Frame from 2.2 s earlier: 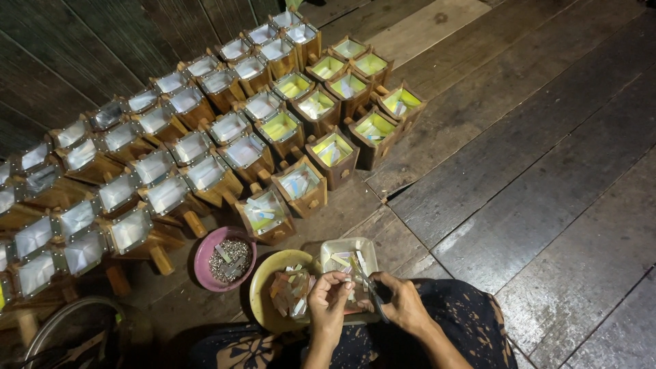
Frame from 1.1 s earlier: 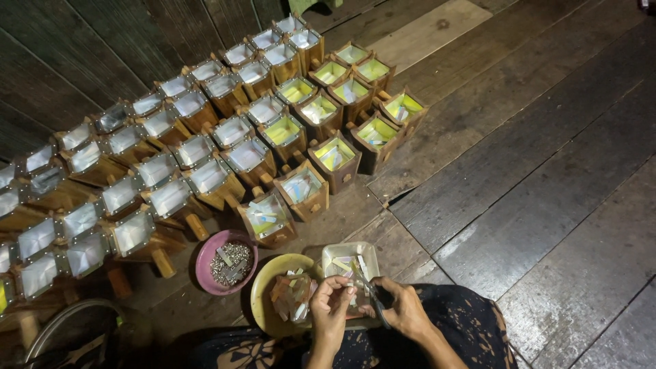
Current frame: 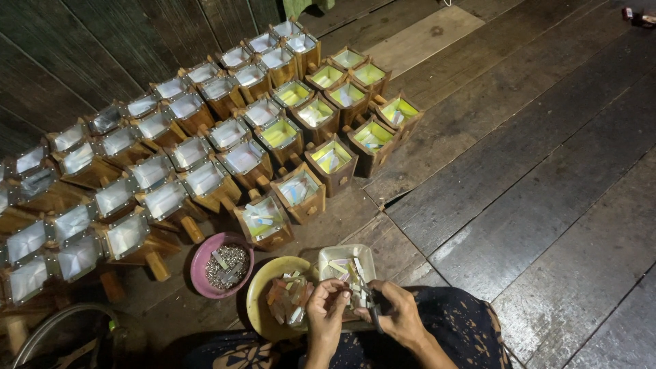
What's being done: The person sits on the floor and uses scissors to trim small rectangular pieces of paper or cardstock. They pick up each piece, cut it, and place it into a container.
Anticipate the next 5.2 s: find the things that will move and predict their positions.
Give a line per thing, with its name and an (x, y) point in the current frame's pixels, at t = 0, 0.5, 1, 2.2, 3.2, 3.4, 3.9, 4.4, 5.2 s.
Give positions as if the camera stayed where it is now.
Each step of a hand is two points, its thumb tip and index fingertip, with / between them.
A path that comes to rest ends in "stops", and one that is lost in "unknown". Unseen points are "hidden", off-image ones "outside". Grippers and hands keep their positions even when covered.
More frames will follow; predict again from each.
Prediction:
dark-handled metal scissors: (370, 300) (377, 303) (399, 318) (372, 313) (367, 314) (367, 314) (366, 309) (373, 316) (368, 319)
small pale cardstock strip: (346, 287) (347, 287) hidden (349, 292) (352, 297) (352, 298) (350, 291) (352, 300) (346, 310)
left hand: (347, 292)/(345, 286) (349, 291)/(345, 288) (348, 296)/(348, 288) (352, 297)/(346, 290) (354, 305)/(350, 296) (355, 305)/(349, 297) (355, 299)/(348, 290) (351, 304)/(343, 299) (351, 316)/(344, 302)
right hand: (357, 314)/(368, 288) (363, 310)/(370, 285) (374, 319)/(386, 290) (362, 327)/(372, 297) (363, 328)/(369, 301) (358, 327)/(366, 301) (353, 319)/(358, 303) (361, 326)/(365, 303) (366, 334)/(369, 310)

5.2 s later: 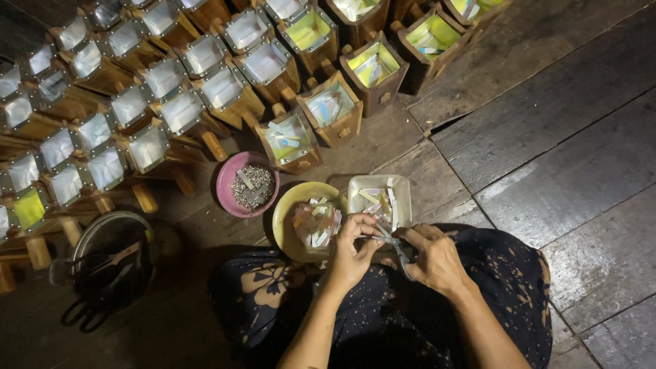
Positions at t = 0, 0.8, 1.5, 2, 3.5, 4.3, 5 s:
left hand: (380, 242)/(374, 228) (379, 241)/(372, 228) (372, 229)/(366, 221) (381, 234)/(377, 221) (381, 237)/(366, 222) (380, 243)/(371, 227) (381, 244)/(372, 228)

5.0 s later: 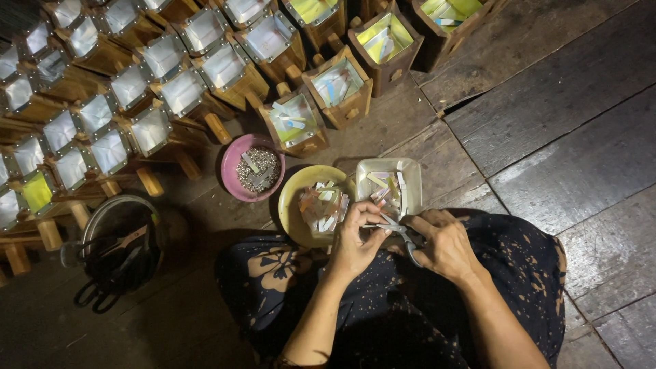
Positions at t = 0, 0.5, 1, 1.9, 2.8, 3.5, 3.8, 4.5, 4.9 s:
dark-handled metal scissors: (403, 234) (410, 227) (429, 221) (412, 228) (411, 226) stops
small pale cardstock strip: hidden hidden hidden (389, 204) (390, 206) (391, 208) (391, 210) (391, 218) (389, 219)
left hand: (387, 229)/(379, 213) (382, 221)/(373, 209) (389, 213)/(388, 202) (391, 215)/(382, 206) (390, 219)/(385, 200) (391, 222)/(384, 198) (394, 221)/(388, 203) (400, 226)/(382, 208) (398, 224)/(381, 209)
right hand: (407, 249)/(412, 231) (405, 244)/(407, 220) (412, 230)/(424, 202) (402, 248)/(412, 222) (403, 242)/(410, 219) (406, 242)/(415, 223) stops

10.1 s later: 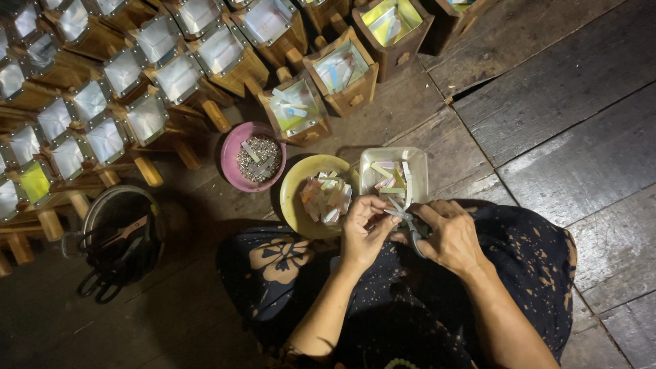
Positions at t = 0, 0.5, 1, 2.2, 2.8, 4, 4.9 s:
dark-handled metal scissors: (408, 220) (409, 220) (409, 221) (408, 221) (449, 205) (428, 223) (417, 218)
left hand: (397, 218)/(382, 206) (398, 216)/(382, 206) (395, 216)/(382, 201) (395, 218)/(384, 204) (362, 196)/(363, 185) (403, 208)/(402, 199) (409, 213)/(408, 208)
right hand: (410, 239)/(414, 215) (414, 238)/(413, 216) (404, 239)/(413, 218) (398, 236)/(411, 221) (430, 209)/(440, 184) (414, 233)/(421, 206) (420, 236)/(421, 211)

